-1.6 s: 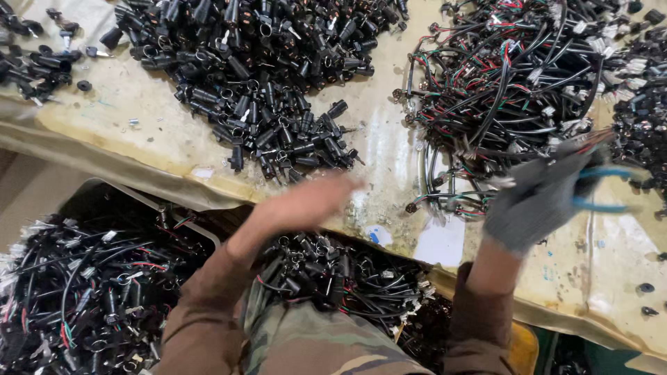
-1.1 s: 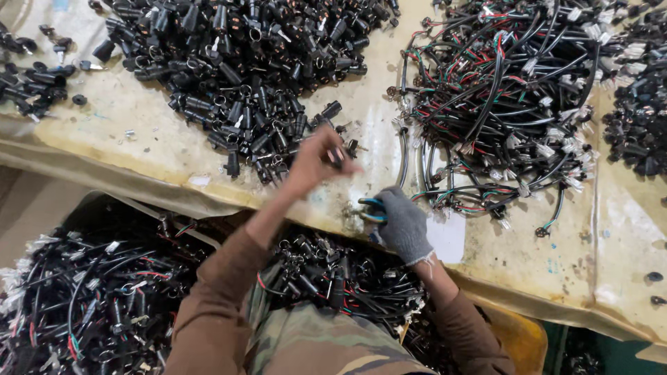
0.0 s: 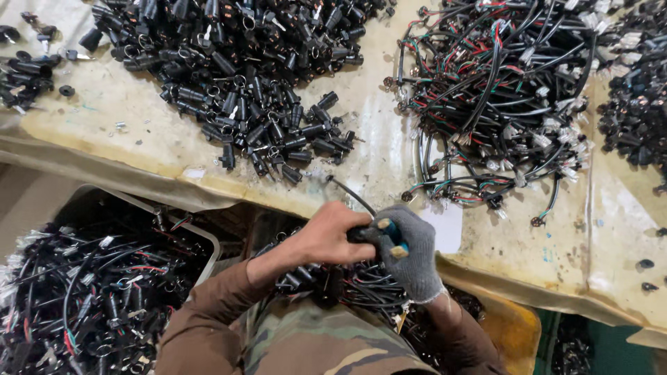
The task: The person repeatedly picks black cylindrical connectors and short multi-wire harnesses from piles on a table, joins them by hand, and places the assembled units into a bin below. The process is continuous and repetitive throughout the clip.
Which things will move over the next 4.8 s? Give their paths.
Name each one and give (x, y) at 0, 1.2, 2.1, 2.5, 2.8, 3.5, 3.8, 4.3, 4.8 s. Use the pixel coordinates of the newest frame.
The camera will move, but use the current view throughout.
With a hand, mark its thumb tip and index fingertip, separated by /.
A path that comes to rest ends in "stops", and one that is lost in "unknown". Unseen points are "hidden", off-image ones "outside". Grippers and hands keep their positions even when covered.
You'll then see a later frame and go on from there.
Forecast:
blue-handled pliers: (390, 236) (433, 210) (387, 203) (452, 201) (472, 242) (398, 261) (463, 273) (458, 290) (447, 204)
short black wire harness: (351, 196) (357, 310) hidden hidden hidden hidden hidden hidden hidden
black cylindrical connector: hidden hidden (340, 151) (359, 220) (371, 228) (363, 265) (370, 267) (378, 298) hidden
short black wire harness: hidden hidden hidden hidden (433, 208) (357, 199) (377, 214) (380, 229) hidden
left hand: (368, 254)/(365, 237) (344, 316)/(368, 303) (348, 161)/(343, 143) (353, 203)/(369, 221) (374, 242)/(381, 234) (366, 283)/(366, 263) (379, 282)/(379, 260) (395, 314)/(399, 290) (334, 310)/(368, 291)
right hand: (374, 222)/(381, 211) (410, 211)/(414, 199) (388, 213)/(391, 197) (433, 187)/(433, 187) (434, 227)/(446, 223) (375, 265)/(370, 250) (427, 253)/(431, 253) (445, 297)/(429, 298) (432, 191)/(442, 184)

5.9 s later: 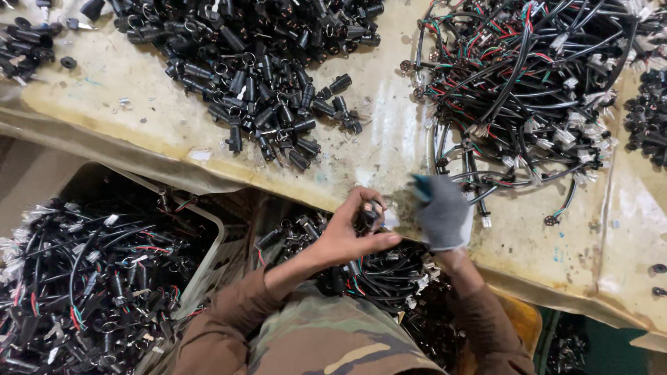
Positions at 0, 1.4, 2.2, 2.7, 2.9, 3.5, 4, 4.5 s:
blue-handled pliers: (419, 190) (403, 244) (495, 254) (587, 215) (432, 204) (389, 195) (411, 248) (410, 268)
black cylindrical connector: (369, 214) (369, 246) (371, 287) hidden hidden hidden hidden hidden
short black wire harness: hidden (394, 192) (411, 251) hidden hidden hidden hidden hidden
black cylindrical connector: (339, 84) (339, 84) (339, 84) (339, 84) (340, 81) (367, 171) (365, 232) (381, 264)
short black wire harness: hidden hidden hidden hidden hidden (438, 149) (420, 180) (393, 194)
left hand: (391, 239)/(379, 209) (376, 261)/(366, 244) (362, 302)/(381, 292) (344, 152)/(373, 134) (333, 100)/(351, 92) (372, 164)/(372, 160) (359, 220)/(366, 228) (383, 286)/(384, 266)
right hand: (413, 186)/(420, 181) (381, 243)/(391, 236) (469, 230)/(471, 238) (571, 198)/(569, 197) (422, 201)/(427, 193) (385, 200)/(398, 193) (390, 231)/(400, 225) (391, 272)/(394, 257)

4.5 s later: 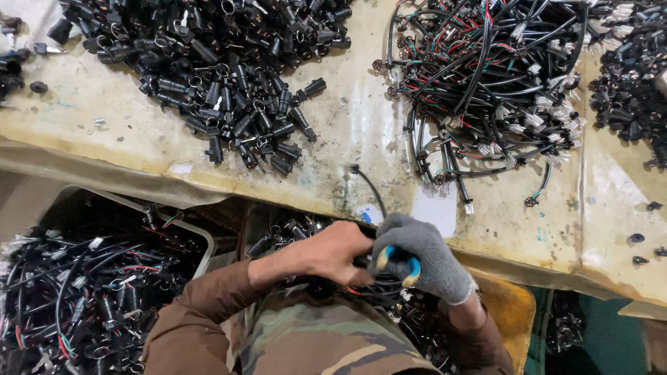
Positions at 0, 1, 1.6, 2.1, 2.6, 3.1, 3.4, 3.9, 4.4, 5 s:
blue-handled pliers: (397, 262) (461, 239) (585, 148) (384, 190) (379, 188) (407, 192) (388, 249) (466, 255) (475, 232) (509, 158)
black cylindrical connector: (364, 259) (380, 273) hidden hidden hidden hidden hidden hidden hidden hidden
short black wire harness: (373, 192) (375, 215) hidden hidden hidden hidden hidden hidden hidden hidden
black cylindrical connector: (313, 89) (313, 89) (313, 89) (320, 90) (346, 182) (354, 210) (359, 253) (379, 273) hidden hidden
short black wire harness: hidden hidden hidden hidden hidden hidden (387, 167) (375, 212) (389, 221) hidden
left hand: (373, 283)/(373, 263) (383, 291)/(376, 271) (352, 229)/(364, 210) (329, 99)/(321, 87) (346, 164)/(358, 181) (376, 225)/(378, 215) (365, 271)/(368, 254) (388, 289)/(386, 267) (368, 280)/(378, 266) (306, 143)/(331, 131)
right hand: (378, 268)/(380, 253) (460, 236)/(434, 249) (572, 129)/(562, 134) (372, 192)/(385, 177) (384, 194)/(385, 181) (386, 193)/(397, 186) (377, 263)/(374, 243) (480, 279)/(444, 270) (442, 227)/(440, 229) (494, 151)/(501, 142)

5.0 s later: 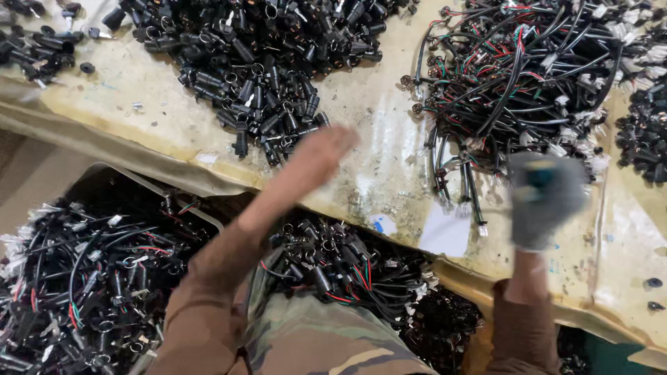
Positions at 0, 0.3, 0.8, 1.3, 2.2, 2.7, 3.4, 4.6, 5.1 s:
blue-handled pliers: (536, 179) (378, 197) (393, 205) (446, 220) (496, 265) (507, 222) (407, 202) (418, 256) (413, 253)
black cylindrical connector: (333, 126) (335, 126) (365, 182) (373, 215) (402, 289) (371, 295) hidden hidden hidden
short black wire harness: hidden hidden hidden hidden (406, 231) (419, 272) hidden hidden hidden
black cylindrical connector: hidden hidden (304, 166) (304, 166) (304, 166) (304, 166) (307, 163) (380, 255) (377, 259)
short black wire harness: hidden hidden hidden hidden hidden hidden hidden (409, 182) (393, 192)
left hand: (332, 148)/(358, 138) (326, 129)/(326, 122) (360, 170)/(379, 174) (386, 232)/(389, 225) (408, 305)/(410, 282) (377, 314)/(393, 300) (309, 178)/(318, 157) (389, 276)/(394, 259) (384, 278)/(380, 258)
right hand: (520, 171)/(528, 163) (383, 195)/(385, 190) (398, 208)/(403, 200) (421, 213)/(436, 211) (499, 280)/(471, 284) (472, 211)/(469, 206) (395, 195)/(406, 191) (404, 265)/(403, 247) (385, 263)/(395, 245)

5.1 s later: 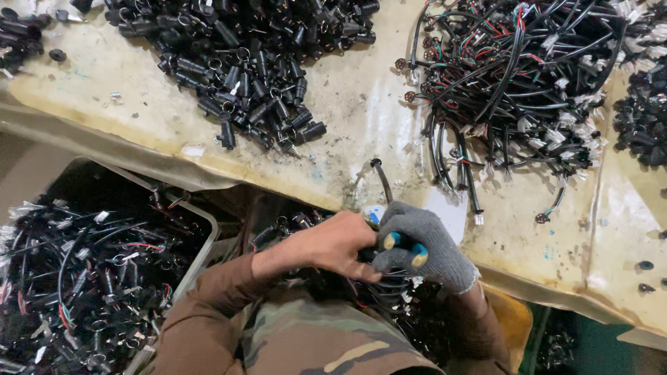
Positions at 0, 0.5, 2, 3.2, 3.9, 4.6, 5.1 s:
blue-handled pliers: (404, 248) (488, 268) (544, 193) (505, 207) (413, 270) (479, 266) (426, 229)
black cylindrical connector: (368, 254) (390, 269) hidden hidden hidden hidden hidden
short black wire harness: (385, 185) (428, 212) hidden hidden hidden hidden hidden
black cylindrical connector: (312, 131) (312, 131) (314, 132) (352, 211) (375, 266) (388, 283) (368, 270)
short black wire harness: hidden hidden hidden hidden (386, 198) (403, 212) (388, 193)
left hand: (375, 272)/(371, 252) (394, 276)/(392, 255) (327, 140)/(319, 124) (368, 225)/(369, 210) (379, 293)/(381, 270) (390, 299)/(391, 276) (368, 276)/(367, 259)
right hand: (377, 258)/(386, 239) (500, 293)/(465, 273) (528, 175)/(509, 170) (475, 179)/(491, 180) (391, 278)/(395, 262) (487, 286)/(451, 284) (395, 223)/(395, 232)

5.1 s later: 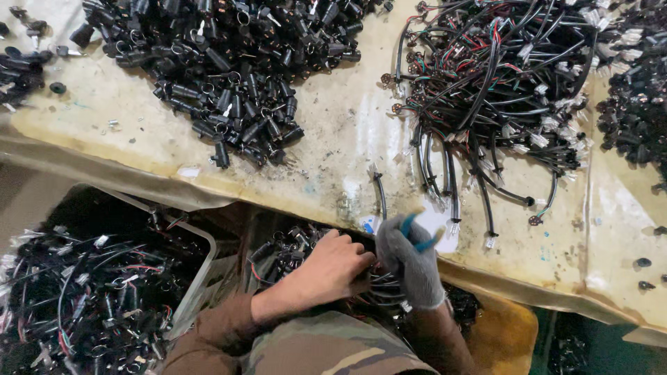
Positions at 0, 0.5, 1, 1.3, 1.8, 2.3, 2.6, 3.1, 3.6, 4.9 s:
blue-handled pliers: (419, 233) (422, 160) (510, 152) (503, 137) (464, 83) (467, 71) (538, 76) (564, 76) (455, 111) (497, 80)
short black wire harness: (381, 200) (387, 218) (386, 217) (386, 218) (384, 217) (385, 218) (383, 218) (384, 217) (388, 216) hidden
bunch of black wire harnesses: (438, 167) (456, 157) (513, 136) (506, 134) hidden hidden hidden hidden hidden hidden
long black wire harness: (488, 78) (488, 78) (488, 78) (488, 78) (466, 74) (454, 120) (454, 120) (454, 120) hidden hidden
left hand: (367, 283)/(365, 266) (367, 280)/(369, 264) (367, 285)/(370, 267) (367, 285)/(371, 267) (367, 283)/(369, 266) (366, 282)/(369, 264) (366, 280)/(369, 263) (366, 281)/(369, 263) (364, 278)/(372, 262) (361, 312)/(395, 291)
right hand: (389, 229)/(389, 238) (421, 157)/(429, 153) (502, 156)/(520, 153) (492, 128)/(506, 139) (441, 83)/(474, 86) (459, 81)/(482, 74) (509, 83)/(529, 83) (569, 74)/(577, 72) (442, 109)/(468, 114) (502, 90)/(510, 76)

